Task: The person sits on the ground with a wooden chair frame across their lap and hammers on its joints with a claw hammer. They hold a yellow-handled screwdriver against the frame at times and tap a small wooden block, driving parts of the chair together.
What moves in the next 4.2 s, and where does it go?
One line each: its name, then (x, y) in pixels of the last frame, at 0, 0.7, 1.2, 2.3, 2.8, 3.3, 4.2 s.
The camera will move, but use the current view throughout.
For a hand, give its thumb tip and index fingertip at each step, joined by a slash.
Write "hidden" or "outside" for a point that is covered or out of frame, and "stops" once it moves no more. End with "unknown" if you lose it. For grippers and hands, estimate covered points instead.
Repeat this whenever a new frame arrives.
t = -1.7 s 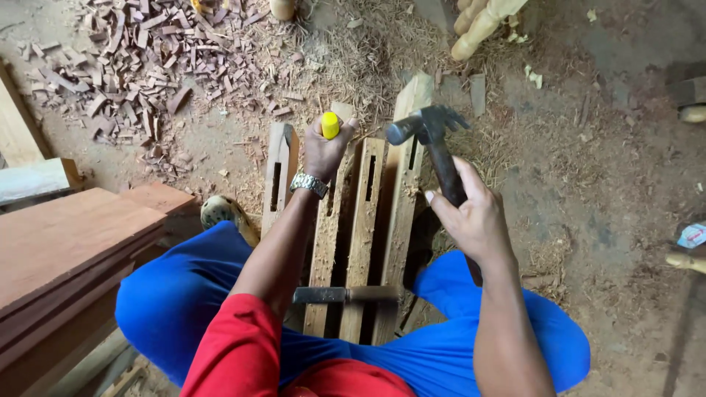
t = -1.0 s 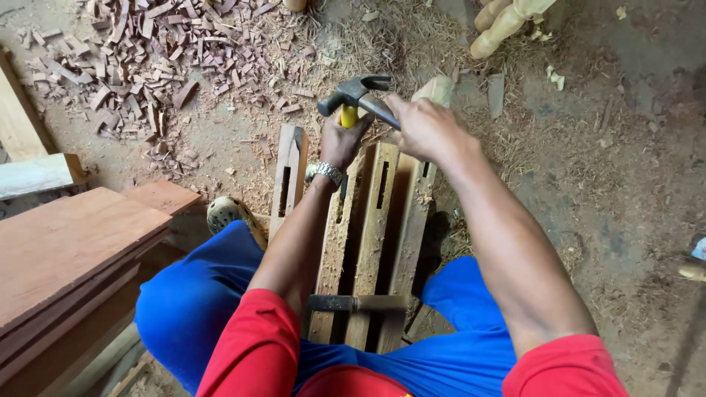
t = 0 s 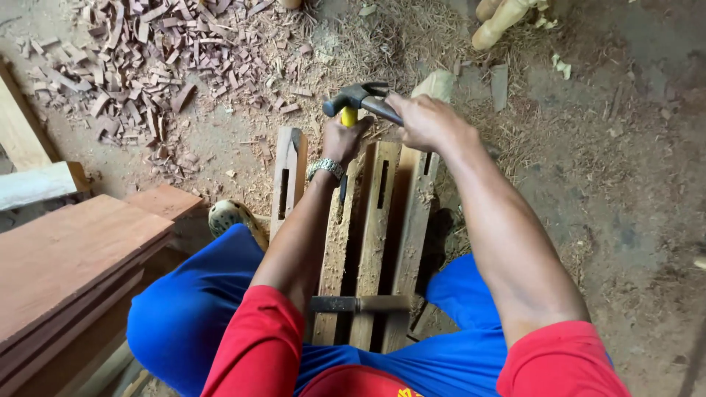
claw hammer with dark wooden handle: (382, 110) (420, 87) (431, 89) (399, 100) (424, 123) (537, 204) (602, 224)
yellow-handled screwdriver: (349, 119) (346, 146) (347, 139) (354, 131) (335, 207) (282, 190) (285, 206)
left hand: (369, 121)/(362, 128) (372, 144)/(358, 152) (367, 138)/(362, 141) (371, 134)/(365, 134) (354, 192)/(345, 202) (323, 168)/(301, 177) (334, 186)/(309, 195)
right hand: (411, 129)/(394, 108) (422, 118)/(429, 83) (426, 123)/(435, 81) (414, 131)/(409, 104) (423, 153)/(430, 113) (502, 223)/(521, 211) (593, 221)/(584, 218)

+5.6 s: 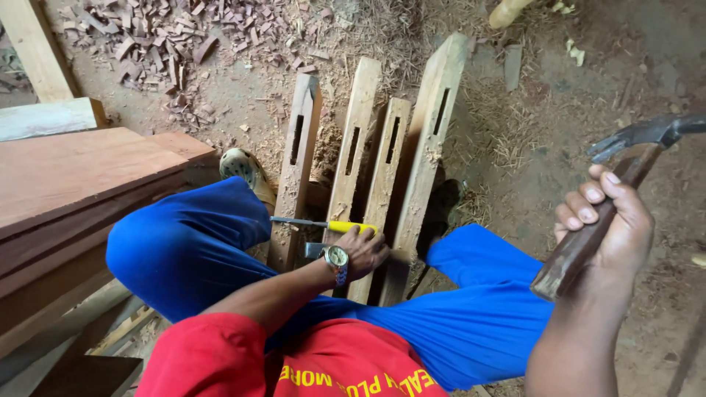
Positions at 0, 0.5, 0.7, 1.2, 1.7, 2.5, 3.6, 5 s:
claw hammer with dark wooden handle: (620, 185) (629, 186) (626, 186) (589, 194) (531, 191) (468, 192) (468, 189) (445, 188)
wide chisel with wooden handle: (355, 256) (362, 264) (381, 280) (334, 124) (370, 111) (386, 159) (389, 155) (384, 157)
left hand: (377, 259)/(383, 250) (380, 263)/(378, 256) (383, 285)/(388, 261) (343, 130)/(350, 88) (394, 109)/(373, 71) (405, 180)/(412, 151) (412, 171)/(416, 145) (409, 168)/(408, 160)
right hand: (610, 179)/(600, 179) (615, 181)/(606, 175) (612, 183)/(604, 175) (558, 194)/(563, 184) (496, 210)/(513, 188) (448, 218)/(461, 202) (449, 217)/(461, 200) (434, 219)/(451, 195)

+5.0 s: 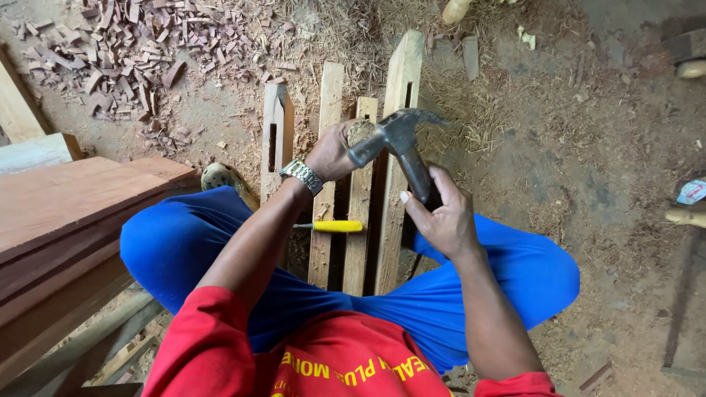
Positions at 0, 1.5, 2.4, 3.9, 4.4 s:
claw hammer with dark wooden handle: (410, 163) (370, 169) (441, 149) (426, 153) (405, 156)
wide chisel with wooden handle: (350, 141) (332, 153) (356, 118) (359, 123) (360, 126)
left hand: (378, 153)/(376, 145) (356, 151)/(356, 134) (364, 100)/(378, 102) (386, 138)/(392, 121) (375, 140)/(379, 116)
right hand: (405, 194)/(418, 170) (378, 198)/(388, 158) (422, 177)/(445, 144) (415, 181)/(436, 147) (401, 184)/(419, 151)

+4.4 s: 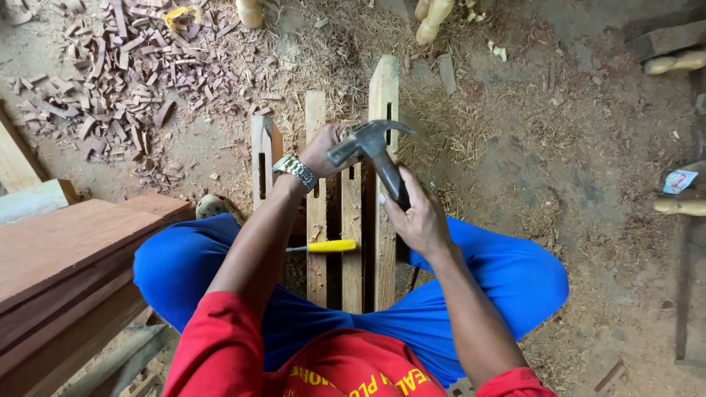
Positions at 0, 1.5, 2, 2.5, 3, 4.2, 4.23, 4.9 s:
claw hammer with dark wooden handle: (384, 168) (363, 161) (360, 162) (353, 163) (370, 162) (365, 153) stops
wide chisel with wooden handle: (342, 142) (326, 145) (323, 144) (320, 143) (324, 139) stops
left hand: (358, 154)/(359, 131) (341, 152)/(340, 146) (340, 150)/(336, 149) (341, 144)/(342, 135) (341, 142)/(335, 127) (339, 147)/(345, 131) (340, 147)/(348, 126) (336, 149)/(345, 139)
right hand: (383, 194)/(397, 161) (365, 190)/(381, 151) (363, 189)/(377, 151) (358, 190)/(369, 152) (363, 186)/(386, 148) (362, 194)/(383, 149) (364, 193)/(389, 148) (363, 194)/(385, 152)

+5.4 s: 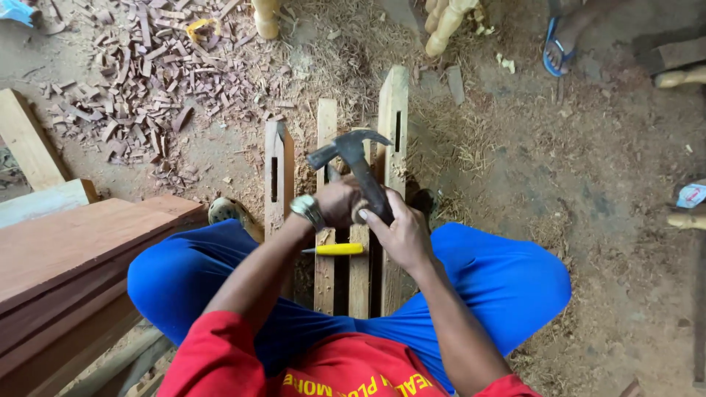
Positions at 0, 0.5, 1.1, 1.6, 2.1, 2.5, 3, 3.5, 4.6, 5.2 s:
claw hammer with dark wooden handle: (364, 175) (408, 168) (411, 170) (414, 169) (378, 174) (389, 169) (380, 163) (376, 165) (372, 171) (379, 171)
wide chisel with wooden handle: (351, 198) (343, 143) (336, 150) (338, 153) (344, 161) (345, 154) (343, 153) (338, 154) (329, 161) (328, 152)
left hand: (348, 183)/(349, 179) (349, 149)/(356, 124) (341, 135)/(354, 136) (365, 162)/(359, 144) (360, 161)/(358, 161) (357, 150)/(373, 149) (347, 160)/(351, 152) (344, 158)/(348, 153) (338, 171)/(337, 152) (341, 173)/(345, 149)
right hand: (364, 213)/(378, 189) (389, 211)/(406, 184) (390, 210)/(409, 187) (393, 209)/(411, 181) (379, 210)/(391, 185) (382, 203)/(398, 171) (375, 198)/(392, 161) (372, 197)/(390, 160) (360, 203)/(382, 162) (366, 204)/(387, 168)

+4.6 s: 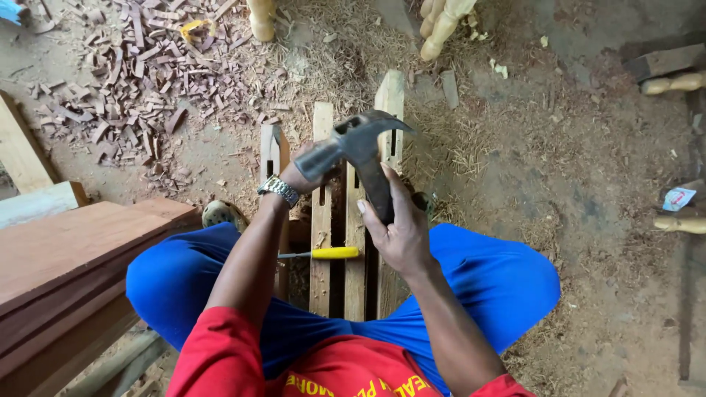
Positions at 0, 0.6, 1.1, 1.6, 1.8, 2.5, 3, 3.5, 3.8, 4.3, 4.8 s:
claw hammer with dark wooden handle: (372, 173) (378, 173) (370, 186) (387, 185) (395, 186) (357, 178) (355, 178) (359, 178) (364, 175) (353, 177) (352, 181)
wide chisel with wooden handle: (327, 162) (325, 153) (343, 179) (337, 149) (333, 151) (324, 162) (324, 163) (326, 162) (323, 162) (321, 164) (322, 172)
left hand: (335, 173)/(334, 154) (338, 175)/(342, 151) (353, 177)/(353, 166) (356, 166)/(350, 136) (351, 171)/(336, 137) (337, 166)/(338, 166) (343, 163)/(343, 162) (338, 165)/(343, 162) (334, 167)/(346, 157) (332, 163)/(342, 154) (337, 167)/(338, 165)
right hand: (359, 205)/(382, 164) (364, 206)/(386, 170) (364, 217)/(380, 205) (376, 214)/(392, 201) (380, 213)/(398, 200) (359, 212)/(373, 201) (361, 210)/(373, 197) (362, 206)/(375, 196) (362, 208)/(379, 198) (363, 210)/(377, 198) (364, 213)/(375, 203)

